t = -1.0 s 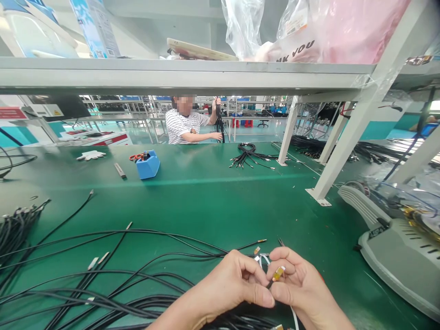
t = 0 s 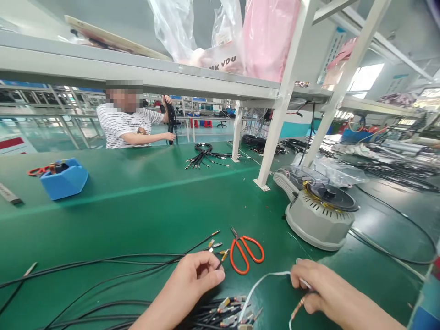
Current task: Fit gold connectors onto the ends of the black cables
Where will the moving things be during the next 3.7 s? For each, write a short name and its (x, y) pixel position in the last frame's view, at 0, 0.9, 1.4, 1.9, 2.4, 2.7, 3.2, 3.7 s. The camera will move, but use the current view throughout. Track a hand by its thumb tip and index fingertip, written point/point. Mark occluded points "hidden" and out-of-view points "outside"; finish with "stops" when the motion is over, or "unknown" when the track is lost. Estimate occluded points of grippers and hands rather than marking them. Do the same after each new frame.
short white cable: (269, 274) (274, 173) (274, 188) (267, 200) stops
black cable with gold connector: (220, 264) hidden hidden (213, 258) (221, 265) (224, 272) (225, 266) (201, 246)
right hand: (320, 303)/(301, 295) (275, 153)/(276, 152) (266, 159)/(266, 156) (246, 211)/(240, 214) (228, 261)/(224, 255) (229, 260)/(227, 263) (231, 256)/(229, 258) (234, 277)/(232, 285)

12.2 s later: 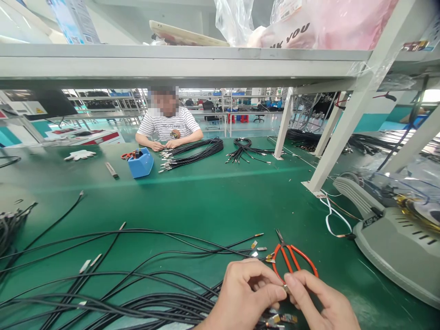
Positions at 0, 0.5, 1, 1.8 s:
black cable with gold connector: (283, 288) (279, 289) (282, 287) (278, 277)
left hand: (287, 293)/(289, 295) (280, 298)/(283, 309) (283, 289)/(283, 297) (275, 275)/(285, 286)

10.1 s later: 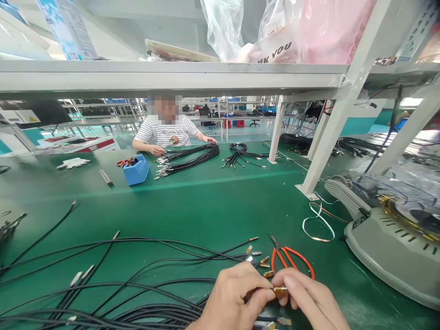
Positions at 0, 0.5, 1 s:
left hand: (271, 290)/(279, 298) (268, 284)/(273, 302) (274, 278)/(281, 293)

